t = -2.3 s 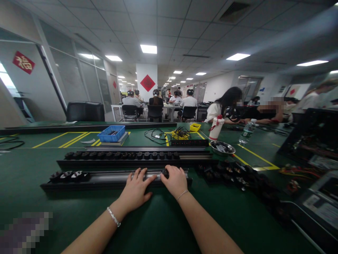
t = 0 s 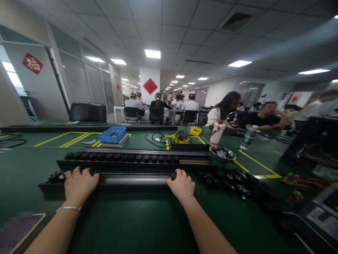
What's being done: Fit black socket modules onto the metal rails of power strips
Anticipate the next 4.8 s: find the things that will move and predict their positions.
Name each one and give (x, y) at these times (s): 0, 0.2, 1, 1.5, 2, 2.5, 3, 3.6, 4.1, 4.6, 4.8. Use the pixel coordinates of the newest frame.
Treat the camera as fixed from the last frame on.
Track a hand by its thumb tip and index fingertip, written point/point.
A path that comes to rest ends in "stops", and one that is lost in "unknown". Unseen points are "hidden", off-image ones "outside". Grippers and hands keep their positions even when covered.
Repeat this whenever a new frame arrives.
black socket module: (173, 176) (175, 176) (178, 174) (182, 174) (186, 174) (189, 174) (191, 174) (195, 176) (194, 177) (197, 178) (198, 178)
right hand: (172, 178)/(176, 173) (172, 178)/(177, 172) (177, 178)/(179, 170) (181, 178)/(182, 170) (184, 178)/(185, 169) (186, 178)/(188, 170) (188, 177)/(188, 171) (195, 177)/(194, 171) (196, 178)/(191, 171) (195, 174)/(192, 171) (193, 173)/(189, 171)

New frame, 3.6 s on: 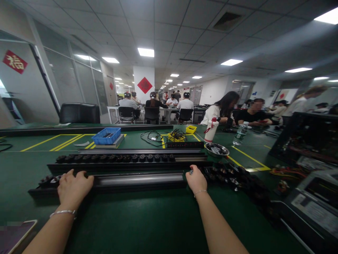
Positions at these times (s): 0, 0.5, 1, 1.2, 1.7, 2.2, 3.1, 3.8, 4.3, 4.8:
right hand: (190, 173)/(190, 168) (191, 174)/(187, 168) (191, 171)/(187, 168) (189, 170)/(185, 168) (181, 174)/(176, 170) stops

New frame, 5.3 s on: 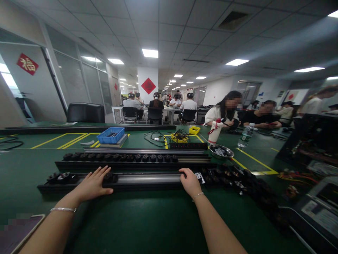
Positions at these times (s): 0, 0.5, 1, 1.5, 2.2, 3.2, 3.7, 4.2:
black socket module: (110, 178) (112, 178) (117, 178) (120, 178) (123, 177) (129, 177) (132, 177) (133, 177)
left hand: (112, 189)/(110, 168) (111, 192)/(111, 168) (115, 193)/(115, 168) (119, 192)/(117, 168) (123, 190)/(121, 168) (131, 190)/(125, 170) (131, 192)/(127, 172) (130, 193)/(130, 171)

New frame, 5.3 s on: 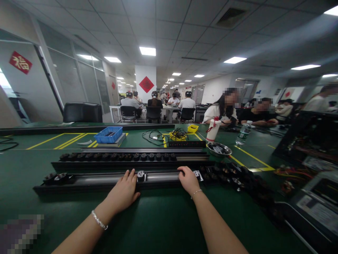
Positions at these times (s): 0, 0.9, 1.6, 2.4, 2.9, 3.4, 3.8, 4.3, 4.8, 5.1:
black socket module: (141, 176) (144, 175) (149, 175) (152, 175) (155, 175) (156, 175) (159, 175) (160, 175) (163, 175) (164, 175)
left hand: (137, 192)/(137, 175) (139, 195)/(140, 176) (140, 195)/(144, 175) (145, 195)/(150, 176) (146, 195)/(151, 176) (147, 194)/(153, 175) (151, 195)/(155, 175) (152, 194)/(155, 176) (153, 193)/(159, 175) (153, 193)/(159, 175)
right hand: (182, 173)/(177, 170) (182, 173)/(177, 170) (182, 173)/(177, 170) (182, 173)/(177, 170) (182, 173)/(177, 170) (181, 173)/(177, 170) (179, 171)/(177, 170) (177, 170)/(176, 170) (170, 172)/(173, 169) (166, 173)/(170, 169)

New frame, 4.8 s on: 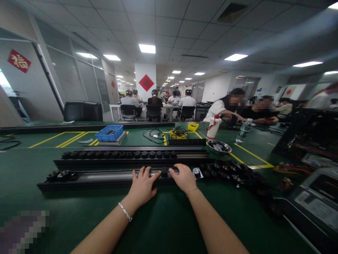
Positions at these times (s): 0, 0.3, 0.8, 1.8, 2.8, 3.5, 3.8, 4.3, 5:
black socket module: (164, 172) (165, 172) (166, 171) (172, 170) (178, 168) (180, 167) (181, 167) (185, 166) (200, 162)
left hand: (154, 189)/(160, 172) (155, 189)/(160, 172) (155, 190)/(160, 172) (155, 189)/(158, 174) (155, 189)/(155, 178) stops
right hand: (171, 169)/(174, 167) (166, 170)/(171, 166) (164, 173)/(165, 167) (170, 173)/(175, 165) (178, 171)/(180, 164) (179, 171)/(181, 163) (181, 171)/(182, 163) (183, 172)/(183, 164) (198, 163)/(198, 159)

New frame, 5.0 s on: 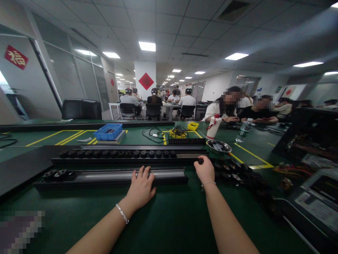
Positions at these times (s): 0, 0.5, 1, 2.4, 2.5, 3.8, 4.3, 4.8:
black socket module: (200, 162) (210, 163) hidden hidden hidden hidden hidden hidden
black socket module: (60, 174) (60, 174) (60, 174) (78, 173) (78, 173) (88, 171) (89, 171) (91, 172)
left hand: (154, 188)/(154, 178) (154, 187)/(155, 176) (111, 162)/(107, 155) (87, 171)/(76, 168) (86, 170)/(77, 169) (93, 170)/(96, 166) unknown
right hand: (198, 163)/(198, 158) (207, 164)/(208, 159) (176, 170)/(172, 167) stops

